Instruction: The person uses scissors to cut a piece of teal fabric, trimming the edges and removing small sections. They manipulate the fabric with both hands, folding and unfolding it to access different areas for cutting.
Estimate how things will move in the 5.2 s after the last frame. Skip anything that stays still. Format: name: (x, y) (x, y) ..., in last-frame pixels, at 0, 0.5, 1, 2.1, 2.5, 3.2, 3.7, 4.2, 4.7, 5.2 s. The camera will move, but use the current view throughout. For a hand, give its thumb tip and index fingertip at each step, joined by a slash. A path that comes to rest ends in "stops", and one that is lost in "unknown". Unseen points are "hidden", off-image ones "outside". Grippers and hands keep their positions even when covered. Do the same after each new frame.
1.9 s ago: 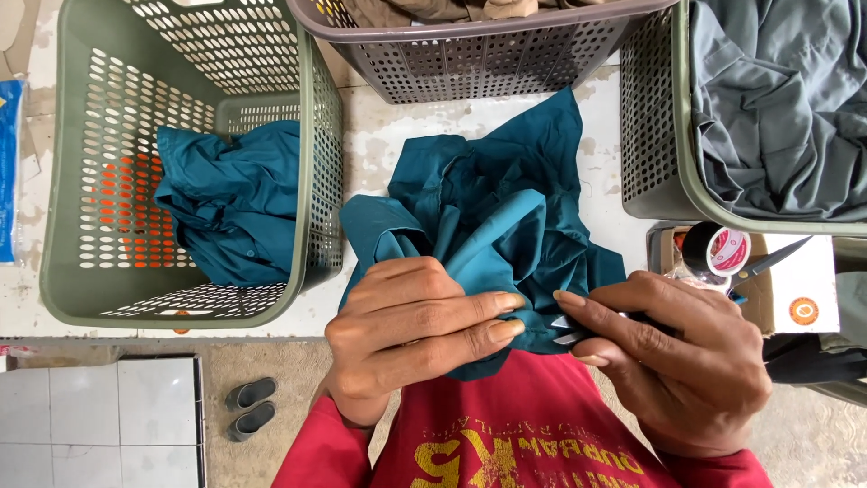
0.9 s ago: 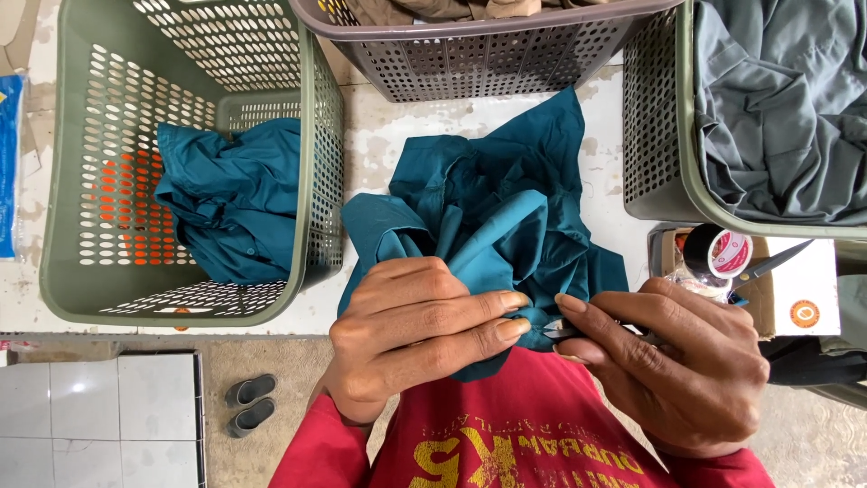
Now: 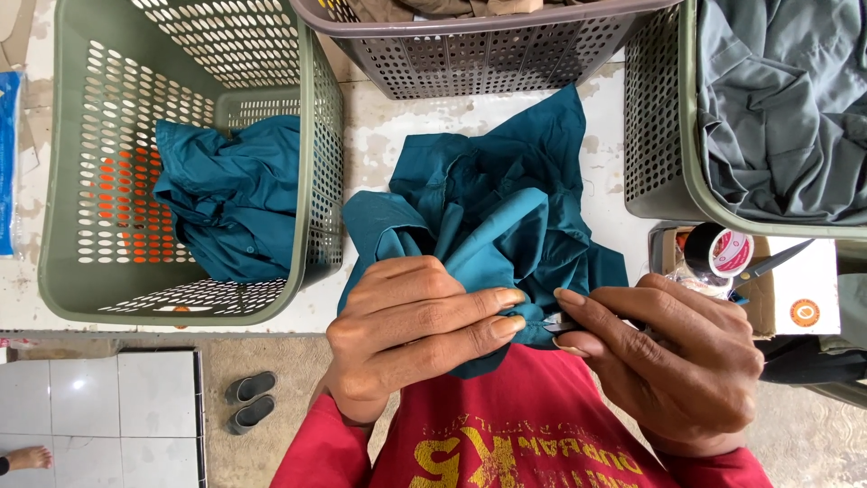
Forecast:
teal shirt: (488, 228) (485, 230) (487, 231) (486, 226) (486, 227) (487, 228) (492, 218) (492, 206) (482, 224) (451, 203)
small thread snips: (577, 324) (577, 327) (577, 325) (572, 323) (569, 320) (570, 320) (613, 289) (552, 303) (588, 240) (707, 174)
left hand: (506, 324)/(515, 315) (501, 327)/(513, 316) (507, 326)/(516, 316) (511, 324)/(520, 312) (517, 321)/(522, 311) (513, 317)/(524, 309) (486, 266)/(487, 251) (490, 235)/(508, 220) (391, 216)/(419, 237) (143, 150)/(135, 146)
right hand: (557, 337)/(562, 299) (553, 338)/(562, 305) (558, 336)/(562, 303) (546, 330)/(555, 303) (550, 329)/(555, 295) (549, 323)/(557, 298) (549, 291)/(561, 262) (529, 237)/(524, 236) (594, 197)/(569, 179) (686, 178)/(695, 121)

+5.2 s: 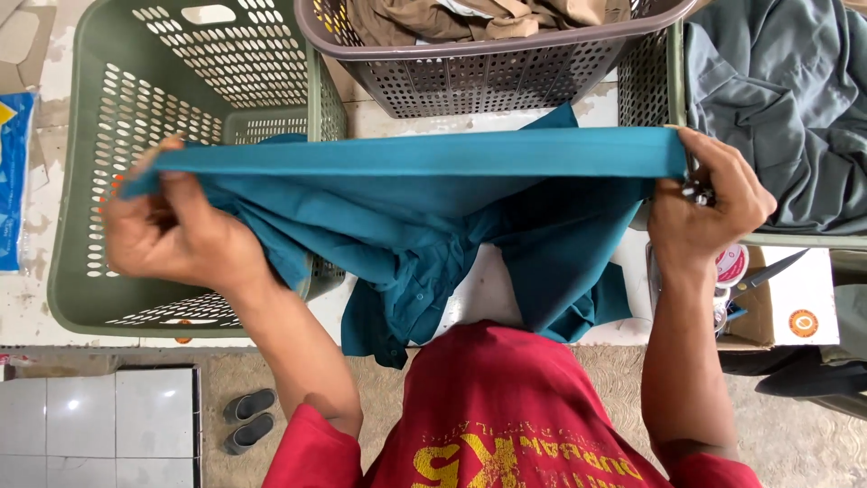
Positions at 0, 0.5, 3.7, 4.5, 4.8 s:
teal shirt: (454, 210) (438, 190) (435, 231) (450, 219) (487, 218)
small thread snips: (696, 183) (813, 177) hidden (744, 297) (645, 317)
left hand: (167, 159)/(160, 156) (2, 38)/outside (145, 237)/(160, 225) (131, 213)/(130, 181) (402, 225)/(394, 208)
right hand: (677, 187)/(684, 134) (743, 166)/(767, 180) (836, 207)/(815, 227) (690, 291)/(748, 261) (622, 274)/(623, 273)

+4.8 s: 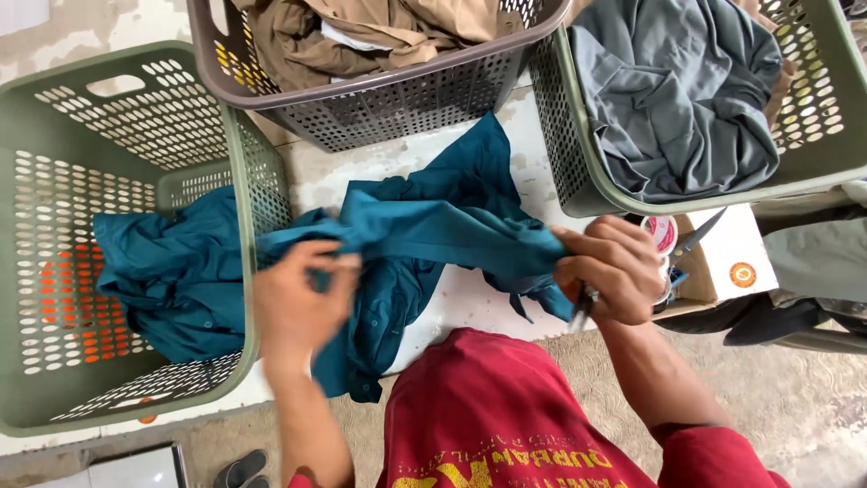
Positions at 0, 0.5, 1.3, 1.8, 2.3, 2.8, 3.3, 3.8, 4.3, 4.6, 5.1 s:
teal shirt: (427, 241) (455, 236) (443, 233) (445, 238) (448, 215) (454, 228) (442, 225) (440, 235) (446, 241) (452, 242) (429, 234)
small thread snips: (584, 306) (550, 266) (638, 269) (624, 222) (597, 191) (540, 304) (531, 274) (562, 205) (564, 224) (575, 231) (606, 222)
left hand: (352, 262)/(342, 248) (404, 228)/(442, 208) (196, 252)/(180, 237) (341, 237)/(323, 192) (541, 248)/(528, 237) (460, 166)/(470, 184) (387, 160)/(397, 162) (493, 264)/(486, 200) (455, 230)/(457, 238) (419, 211)/(421, 222) (294, 174)/(294, 188)
right hand: (555, 270)/(558, 269) (544, 232)/(529, 199) (624, 227)/(625, 211) (560, 192)/(586, 194) (534, 174)/(546, 188) (477, 276)/(527, 246) (504, 230)/(501, 225) (500, 229)/(510, 221) (500, 270)/(529, 273) (523, 289)/(546, 275) (570, 283)/(593, 259)

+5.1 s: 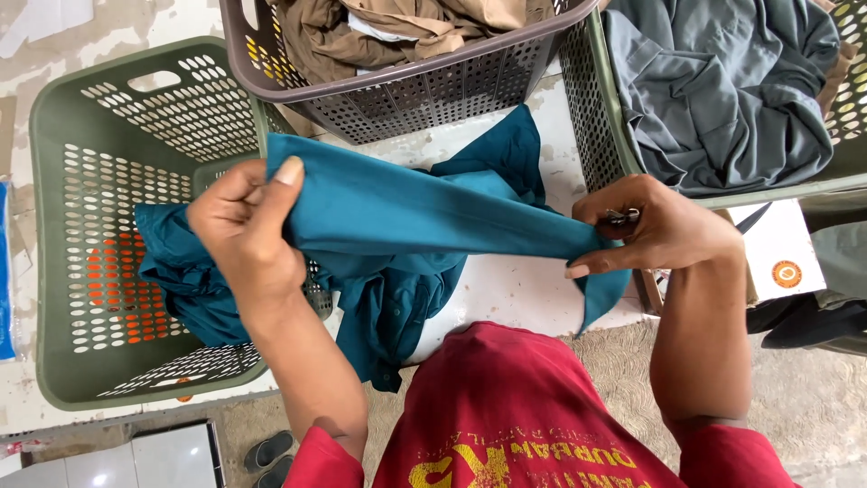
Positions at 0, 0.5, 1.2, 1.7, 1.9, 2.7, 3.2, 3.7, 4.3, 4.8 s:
teal shirt: (433, 230) (424, 224) (405, 249) (417, 236) (415, 243) (424, 237) (428, 236) (430, 248) (407, 252) (416, 251)
small thread snips: (618, 220) (686, 177) (694, 220) (683, 287) (658, 316) (561, 365) (547, 268) (519, 230) (566, 225) (606, 285)
left hand: (295, 168)/(295, 182) (239, 189)/(227, 233) (301, 266)/(290, 274) (188, 260)/(178, 268) (175, 253)/(160, 237) (535, 317)/(508, 262) (456, 249)/(451, 234) (432, 221)/(431, 244) (296, 209)/(296, 242) (301, 315)/(316, 325)
right hand: (578, 282)/(603, 258) (618, 173)/(631, 165) (685, 193)/(703, 172) (665, 237)/(680, 224) (674, 252)/(655, 255) (522, 297)/(526, 311) (499, 271)/(519, 279) (473, 250)/(498, 265) (528, 282)/(543, 258) (612, 243)/(587, 231)

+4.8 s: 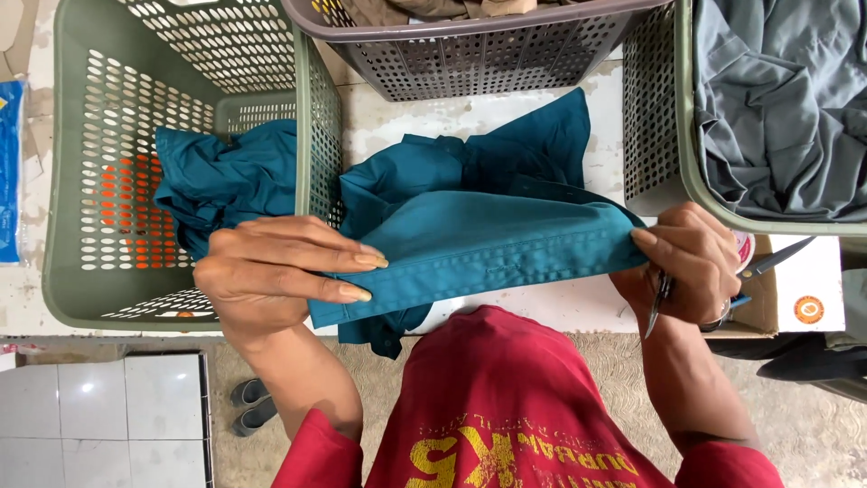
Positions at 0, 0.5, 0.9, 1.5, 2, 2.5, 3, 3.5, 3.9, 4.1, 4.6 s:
teal shirt: (467, 230) (482, 237) (478, 229) (463, 227) (467, 244) (487, 195) (501, 157) (489, 160) (465, 152) (497, 179) (473, 173)
small thread snips: (658, 298) (630, 211) (590, 243) (541, 182) (554, 172) (683, 75) outside outside outside outside outside
left hand: (343, 280)/(357, 293) (590, 385)/(605, 384) (519, 295)/(513, 318) (477, 282)/(444, 318) (460, 215)/(479, 176) (394, 85)/(383, 112) (368, 148)/(383, 78) (374, 112)/(375, 89) (285, 133)/(306, 107) (457, 216)/(465, 184) (408, 184)/(417, 134)
right hand: (678, 256)/(645, 238) (594, 199)/(579, 214) (568, 236)/(588, 244) (529, 178)/(545, 202) (506, 178)/(547, 208) (604, 42)/(643, 89) outside/(794, 32) outside outside outside/(552, 8) (592, 1)/(619, 33)

